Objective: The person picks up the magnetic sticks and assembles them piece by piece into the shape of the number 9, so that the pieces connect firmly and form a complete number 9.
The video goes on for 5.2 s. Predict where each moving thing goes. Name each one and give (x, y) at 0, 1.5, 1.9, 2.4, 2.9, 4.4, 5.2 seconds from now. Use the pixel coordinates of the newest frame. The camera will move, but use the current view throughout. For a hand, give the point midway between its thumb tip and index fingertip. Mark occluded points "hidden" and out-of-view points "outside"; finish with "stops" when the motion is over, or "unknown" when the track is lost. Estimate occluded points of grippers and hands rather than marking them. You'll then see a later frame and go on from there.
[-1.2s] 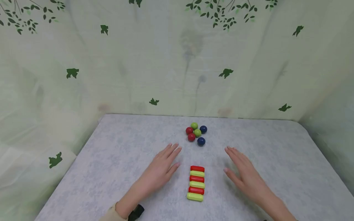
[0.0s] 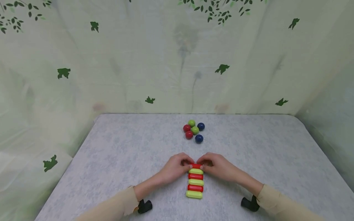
red magnetic stick: (196, 166) (196, 148) (196, 148) (196, 149) (196, 148) (195, 147) (196, 143)
blue magnetic ball: (199, 139) (199, 139) (199, 139) (199, 138) (204, 142) (205, 146) (206, 144)
left hand: (188, 164) (188, 147) (188, 147) (188, 147) (187, 147) (185, 134) (181, 139)
right hand: (193, 165) (193, 148) (199, 139) (193, 137) (197, 141) (198, 146) (199, 144)

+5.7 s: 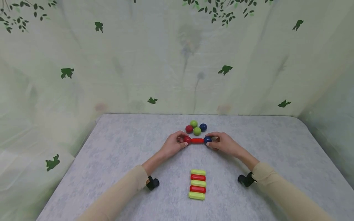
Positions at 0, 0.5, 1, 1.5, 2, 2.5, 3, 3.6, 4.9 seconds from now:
lime green magnetic stick: (199, 173) (199, 173) (199, 173) (198, 170) (193, 159) (186, 148) stops
red magnetic ball: (189, 129) (189, 129) (189, 129) (189, 129) (189, 129) (189, 129) (189, 129) (189, 129) (181, 133)
left hand: (183, 140) (180, 142) (193, 167) (193, 170) (189, 158) (179, 146) (180, 146) (177, 136) (176, 132)

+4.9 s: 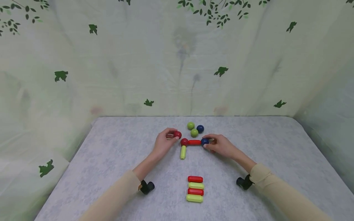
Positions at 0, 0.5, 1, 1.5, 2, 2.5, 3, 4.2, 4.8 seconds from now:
red magnetic stick: (195, 179) (195, 179) (195, 179) (195, 179) (195, 179) (195, 179) (194, 179) (192, 162) (193, 162)
red magnetic ball: (178, 135) (178, 156) (181, 162) stops
left hand: (173, 134) (174, 156) (176, 161) (176, 161) stops
right hand: (198, 143) (198, 143) (196, 140) (179, 151) (177, 152) (186, 165) (187, 176) (189, 162) (192, 178)

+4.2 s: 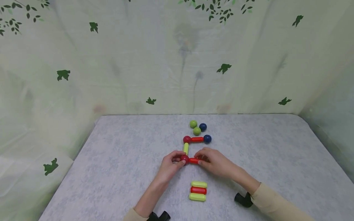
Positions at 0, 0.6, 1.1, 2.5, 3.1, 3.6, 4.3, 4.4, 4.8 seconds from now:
lime green magnetic stick: (199, 184) (199, 184) (199, 183) (209, 149) stops
right hand: (192, 161) (194, 177) (193, 182) (204, 145) (209, 150) (200, 169) (190, 189) (190, 188) (194, 171)

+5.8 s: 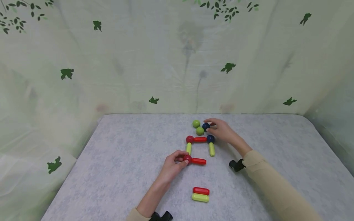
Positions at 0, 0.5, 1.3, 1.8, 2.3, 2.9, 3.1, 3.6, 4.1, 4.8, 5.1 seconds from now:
red magnetic stick: (201, 191) (201, 191) (201, 191) (201, 191) (201, 191) (201, 191) (201, 191) (201, 191) (201, 191) (205, 183) (214, 177)
blue magnetic ball: (206, 127) (210, 125) (215, 154) (211, 162) stops
right hand: (200, 126) (203, 124) (209, 155) (205, 162) (207, 148) (207, 150) (207, 149) (212, 151) (198, 180) (196, 183) (208, 174)

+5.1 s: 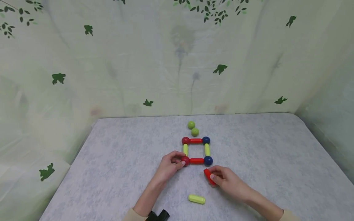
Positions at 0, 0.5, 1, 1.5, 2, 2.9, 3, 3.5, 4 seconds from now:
green magnetic ball: (195, 132) (195, 132) (195, 132) (195, 132) (195, 132) (202, 136) (205, 140) (214, 162) (217, 186)
right hand: (203, 174) (208, 170) (209, 165) (202, 140) (190, 131) (196, 136) (199, 141) (206, 162) (209, 187)

